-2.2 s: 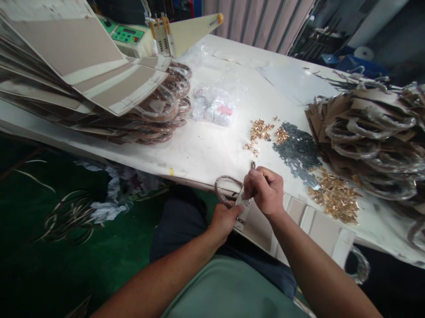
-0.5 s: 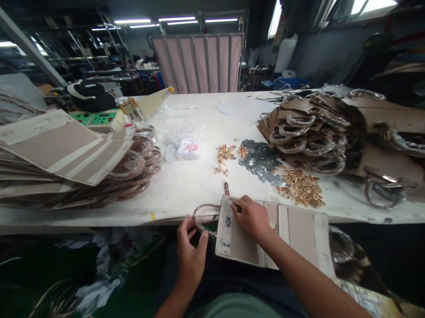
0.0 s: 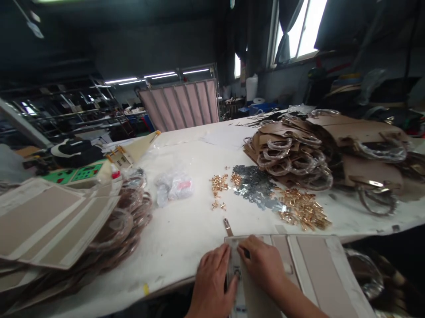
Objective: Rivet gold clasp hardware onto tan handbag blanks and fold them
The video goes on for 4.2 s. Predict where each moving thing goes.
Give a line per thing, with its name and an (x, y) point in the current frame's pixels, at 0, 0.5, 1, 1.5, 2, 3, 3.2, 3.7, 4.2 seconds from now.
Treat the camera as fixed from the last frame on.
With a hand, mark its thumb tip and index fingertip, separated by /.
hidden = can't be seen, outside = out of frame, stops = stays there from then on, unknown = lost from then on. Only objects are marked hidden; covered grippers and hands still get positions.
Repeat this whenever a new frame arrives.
tan handbag blank with handles: (292, 278) (288, 281) (287, 281) (282, 283) (283, 285) (284, 287) (283, 286) (285, 297) (287, 297)
small wrapped hand tool: (245, 253) (241, 257) (242, 257) (268, 204) (268, 202) (265, 199) (264, 202) (241, 238) (241, 240)
small gray metal backing plate: hidden hidden hidden hidden hidden hidden (259, 209) (234, 247) (234, 247)
left hand: (231, 277)/(232, 249) (233, 271)/(233, 244) (234, 270)/(234, 245) (232, 272)/(232, 244) (235, 268)/(233, 246) (231, 254)/(232, 245) stops
right hand: (243, 249)/(242, 254) (244, 256)/(240, 256) (242, 256)/(239, 257) (264, 206)/(267, 208) (265, 208)/(267, 207) (265, 208)/(262, 204) (261, 211)/(259, 210) (237, 249)/(236, 250) (239, 247)/(239, 247)

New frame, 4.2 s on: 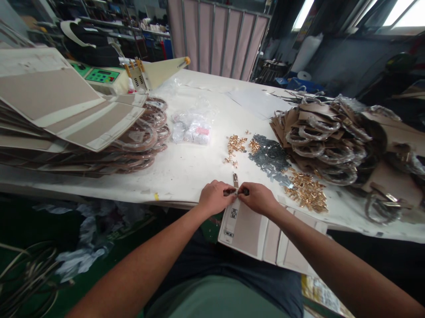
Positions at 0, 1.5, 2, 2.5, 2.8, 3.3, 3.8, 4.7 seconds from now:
tan handbag blank with handles: (271, 237) (275, 224) (274, 218) (274, 226) (272, 226) (271, 229) (272, 225) (246, 214)
small wrapped hand tool: (244, 191) (261, 185) (255, 177) (256, 181) (256, 180) (245, 176) (254, 175) (277, 210)
left hand: (235, 196)/(235, 190) (238, 189)/(235, 191) (239, 188)/(233, 193) (239, 190)/(234, 192) (239, 190)/(234, 192) (237, 190)/(232, 195) (238, 189)/(233, 191) (245, 192)/(240, 192)
right hand: (241, 195)/(240, 195) (280, 165)/(277, 177) (245, 171)/(248, 184) (260, 162)/(261, 178) (253, 166)/(256, 181) (234, 168)/(239, 182) (254, 163)/(257, 176) (267, 212)/(264, 208)

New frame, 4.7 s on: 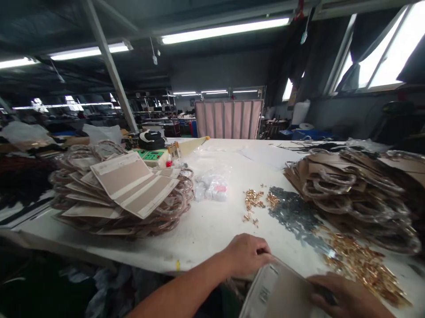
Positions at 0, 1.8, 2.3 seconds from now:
tan handbag blank with handles: (282, 296) (217, 178) (217, 178)
small wrapped hand tool: (324, 294) (230, 212) (308, 290)
left hand: (274, 261)/(269, 261) (214, 259)/(213, 263) (216, 247)/(215, 249)
right hand: (311, 296)/(306, 288) (222, 225)/(226, 223) (289, 258)/(291, 267)

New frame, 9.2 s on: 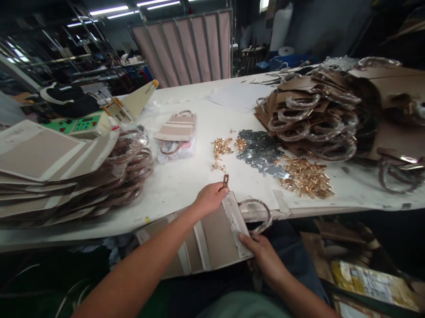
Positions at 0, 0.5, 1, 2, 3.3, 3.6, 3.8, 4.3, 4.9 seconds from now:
tan handbag blank with handles: (199, 238) (194, 239) (193, 244) (190, 236) (191, 244) stops
small wrapped hand tool: hidden (257, 223) (239, 210) hidden (234, 192) stops
left hand: (227, 191)/(225, 198) (227, 189)/(225, 195) (222, 213)/(222, 200) (220, 215)/(223, 200) (224, 220)/(221, 202) (224, 221)/(220, 203) (222, 216)/(220, 202) (219, 207)/(222, 201) (220, 204)/(223, 203)
right hand: (238, 234)/(237, 250) (244, 219)/(241, 209) (231, 209)/(228, 199) (229, 208)/(226, 198) (229, 198)/(227, 200) (226, 202)/(224, 204) (227, 202)/(224, 204) (226, 200)/(225, 200) (228, 199)/(226, 200)

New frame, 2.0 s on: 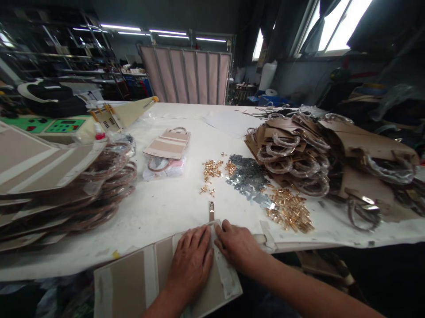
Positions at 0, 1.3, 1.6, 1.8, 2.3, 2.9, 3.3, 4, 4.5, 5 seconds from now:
tan handbag blank with handles: (169, 278) (168, 289) (168, 288) (168, 289) (165, 293) (168, 291) (167, 288) (167, 282) (166, 286) (169, 285)
small wrapped hand tool: hidden (224, 223) (219, 224) (218, 223) (218, 224) (220, 223) (226, 230) (242, 179) (248, 175) (247, 219)
left hand: (207, 249)/(211, 230) (211, 257)/(210, 234) (211, 257)/(209, 234) (209, 251)/(208, 234) (207, 239)/(211, 233) (208, 236)/(211, 235) (208, 237)/(212, 233) (206, 237)/(213, 233) (207, 237)/(213, 233) (211, 238)/(215, 235)
right hand: (218, 241)/(215, 228) (219, 230)/(216, 231) (215, 234)/(212, 235) (216, 234)/(213, 236) (215, 231)/(213, 231) (218, 230)/(215, 231) (221, 233)/(217, 234) (239, 183)/(240, 178) (245, 180)/(244, 176) (236, 227)/(237, 227)

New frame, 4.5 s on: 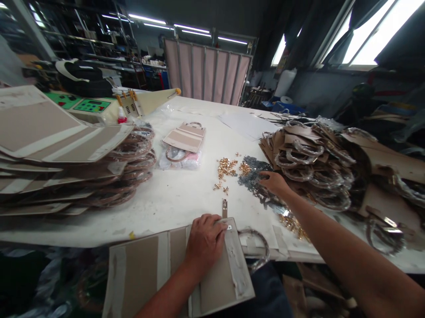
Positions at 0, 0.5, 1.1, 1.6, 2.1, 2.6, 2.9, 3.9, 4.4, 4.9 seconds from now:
small wrapped hand tool: (264, 177) (267, 220) (252, 255) (270, 224) (251, 252) (248, 250) (245, 251) (248, 256) (248, 255) (248, 260)
gray metal clasp washer: hidden (250, 226) (236, 257) (254, 223) (238, 243) (235, 255) stops
right hand: (260, 182)/(259, 177) (255, 226)/(255, 226) (243, 256)/(235, 250) (257, 224)/(258, 225) (246, 250)/(236, 242) (238, 255)/(232, 251) (239, 254)/(233, 250) (239, 258)/(236, 253) stops

